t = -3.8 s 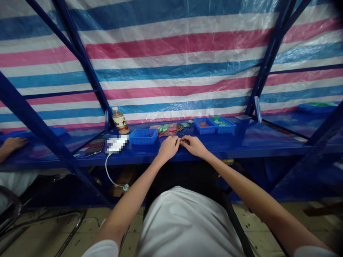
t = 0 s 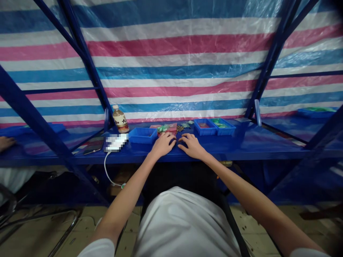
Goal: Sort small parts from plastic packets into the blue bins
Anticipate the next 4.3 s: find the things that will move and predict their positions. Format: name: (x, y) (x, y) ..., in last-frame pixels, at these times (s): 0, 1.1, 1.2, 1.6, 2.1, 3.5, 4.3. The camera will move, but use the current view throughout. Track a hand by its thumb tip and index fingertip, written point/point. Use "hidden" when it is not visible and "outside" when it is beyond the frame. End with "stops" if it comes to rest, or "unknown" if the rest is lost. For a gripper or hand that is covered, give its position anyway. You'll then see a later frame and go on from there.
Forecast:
left hand: (175, 141)/(176, 139) (176, 141)/(176, 142) (177, 142)/(178, 141) (180, 146)/(179, 144) (178, 144)/(179, 143) (156, 130)/(155, 132) (151, 132)/(151, 136)

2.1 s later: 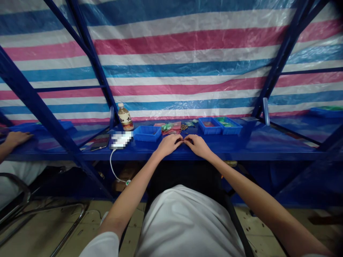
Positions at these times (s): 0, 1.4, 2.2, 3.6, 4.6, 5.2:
left hand: (183, 142)/(183, 141) (160, 128)/(159, 130) (156, 130)/(155, 133) (181, 134)/(181, 129) (178, 133)/(177, 134) (177, 132)/(176, 134)

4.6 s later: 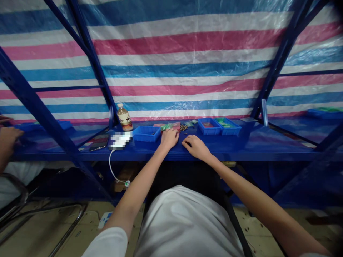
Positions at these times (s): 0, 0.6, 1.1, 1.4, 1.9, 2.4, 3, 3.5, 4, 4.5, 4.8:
pink plastic packet of small parts: (176, 128) (176, 128) (176, 129) (176, 129) (177, 128) (176, 128) (181, 128) (182, 132) stops
left hand: (178, 133)/(177, 134) (176, 133)/(175, 135) (173, 130)/(173, 127) (173, 130)/(176, 125) (172, 132)/(172, 131) (167, 130)/(169, 130) (175, 127)/(177, 122) (177, 128)/(179, 125) (184, 131)/(173, 117) (186, 135)/(184, 138) (184, 135)/(182, 139)
right hand: (183, 143)/(183, 145) (183, 143)/(183, 145) (183, 143)/(183, 145) (183, 143)/(183, 145) (183, 143)/(183, 145) (183, 143)/(183, 145) (184, 141)/(184, 139) (187, 135)/(190, 131) (186, 138)/(185, 140) stops

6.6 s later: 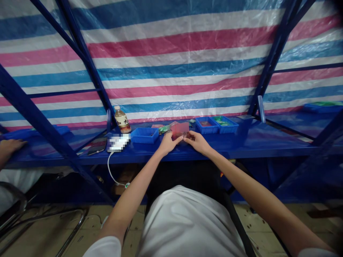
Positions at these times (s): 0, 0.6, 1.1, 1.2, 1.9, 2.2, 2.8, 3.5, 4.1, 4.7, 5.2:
pink plastic packet of small parts: (180, 131) (181, 131) (181, 131) (181, 131) (180, 131) (180, 131) (180, 132) (179, 129) (174, 129) (208, 121) (205, 124)
right hand: (183, 139)/(183, 136) (183, 139)/(183, 136) (184, 139)/(182, 136) (184, 139)/(182, 137) (183, 139)/(183, 137) (183, 140)/(182, 137) (183, 140)/(182, 138) (185, 136)/(186, 137) (185, 134)/(180, 130) (217, 124)/(211, 118) (204, 131)/(205, 125)

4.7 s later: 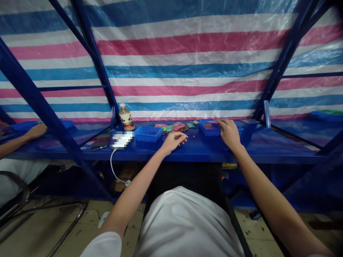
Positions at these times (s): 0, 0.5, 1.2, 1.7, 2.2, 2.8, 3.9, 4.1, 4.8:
left hand: (187, 136)/(188, 137) (185, 136)/(187, 136) (189, 139)/(190, 138) (189, 140)/(190, 136) (191, 141)/(191, 138) (189, 138)/(190, 139) (163, 127)/(163, 128) (176, 132)/(177, 133) (183, 141)/(185, 140)
right hand: (222, 127)/(216, 120) (208, 133)/(209, 127) (208, 130)/(209, 124) (190, 139)/(188, 140) (191, 139)/(190, 142) (192, 138)/(191, 142) (192, 138)/(192, 132) (191, 141)/(190, 135) (195, 141)/(190, 140)

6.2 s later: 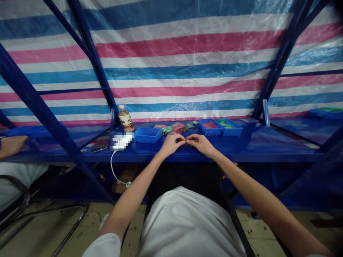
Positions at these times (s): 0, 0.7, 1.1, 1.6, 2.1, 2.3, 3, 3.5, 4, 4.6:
left hand: (186, 141)/(186, 141) (160, 127)/(160, 127) (154, 131)/(153, 135) (163, 136)/(156, 137) (161, 136)/(157, 136) (166, 131)/(162, 127) (181, 134)/(180, 134) (183, 134)/(184, 128) (184, 135)/(188, 133) (184, 139)/(190, 136)

